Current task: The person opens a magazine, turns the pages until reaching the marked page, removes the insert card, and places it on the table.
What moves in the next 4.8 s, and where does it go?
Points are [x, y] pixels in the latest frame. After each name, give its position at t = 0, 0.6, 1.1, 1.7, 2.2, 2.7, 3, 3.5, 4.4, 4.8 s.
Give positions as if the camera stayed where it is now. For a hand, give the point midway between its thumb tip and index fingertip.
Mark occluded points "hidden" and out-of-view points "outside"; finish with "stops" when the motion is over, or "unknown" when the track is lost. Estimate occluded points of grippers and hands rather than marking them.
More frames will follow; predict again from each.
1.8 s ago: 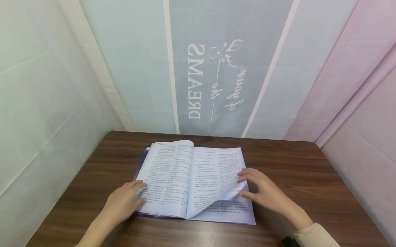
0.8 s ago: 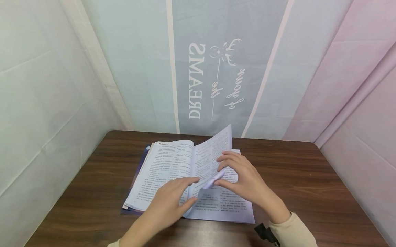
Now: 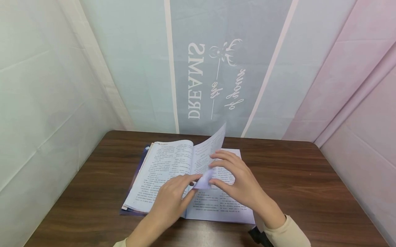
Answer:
left hand: [202, 185] [177, 177] [160, 181] [147, 188] [144, 196] [146, 199] [146, 199] [146, 200] [168, 188] [193, 188]
right hand: [213, 176] [225, 180] [237, 189] [246, 202] [249, 208] [249, 209] [249, 207] [247, 201] [240, 186] [229, 180]

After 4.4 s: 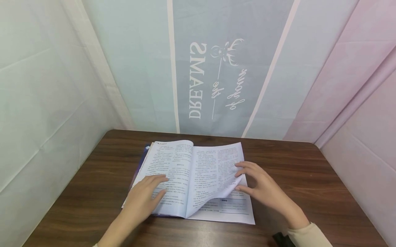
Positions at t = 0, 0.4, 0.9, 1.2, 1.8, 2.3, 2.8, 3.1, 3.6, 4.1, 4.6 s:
left hand: [169, 188] [194, 188] [210, 185] [208, 181] [195, 179] [168, 179] [155, 185] [146, 188] [141, 196] [141, 198] [142, 199]
right hand: [240, 186] [230, 180] [219, 176] [216, 175] [219, 173] [230, 187] [241, 198] [245, 204] [249, 209] [250, 211] [249, 207]

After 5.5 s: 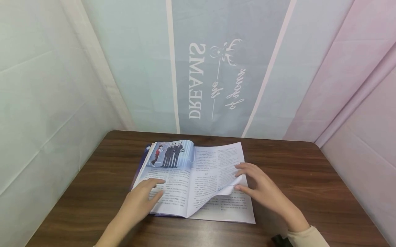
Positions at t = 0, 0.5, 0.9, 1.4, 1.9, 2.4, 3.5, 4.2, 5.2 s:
left hand: [166, 189] [197, 191] [206, 189] [202, 182] [180, 180] [158, 181] [142, 194] [143, 199] [155, 195]
right hand: [239, 185] [226, 178] [217, 174] [215, 168] [224, 176] [236, 186] [249, 207] [248, 208] [241, 190]

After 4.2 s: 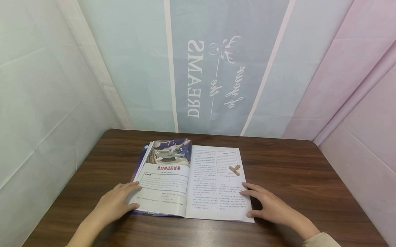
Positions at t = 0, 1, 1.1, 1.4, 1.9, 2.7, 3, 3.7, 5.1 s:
left hand: [141, 200] [153, 195] [166, 193] [183, 191] [206, 190] [193, 179] [170, 176] [148, 182] [137, 200]
right hand: [247, 207] [241, 189] [237, 186] [230, 181] [216, 178] [221, 175] [230, 182] [243, 195] [249, 207]

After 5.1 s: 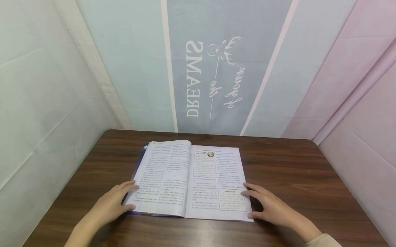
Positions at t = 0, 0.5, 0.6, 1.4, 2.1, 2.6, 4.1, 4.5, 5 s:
left hand: [137, 200] [137, 200] [138, 200] [169, 198] [205, 193] [204, 185] [151, 184] [141, 189] [138, 198]
right hand: [248, 207] [247, 203] [247, 200] [238, 186] [221, 178] [216, 175] [243, 196] [248, 202] [250, 208]

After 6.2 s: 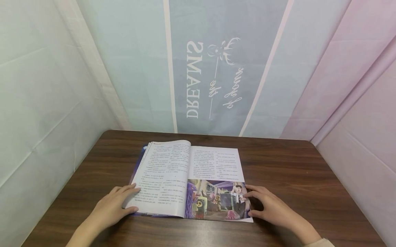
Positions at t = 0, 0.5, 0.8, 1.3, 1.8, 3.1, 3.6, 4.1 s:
left hand: [141, 202] [139, 202] [152, 194] [186, 191] [207, 188] [164, 178] [151, 183] [140, 188]
right hand: [249, 207] [246, 197] [242, 189] [229, 179] [218, 175] [230, 187] [239, 196] [247, 202]

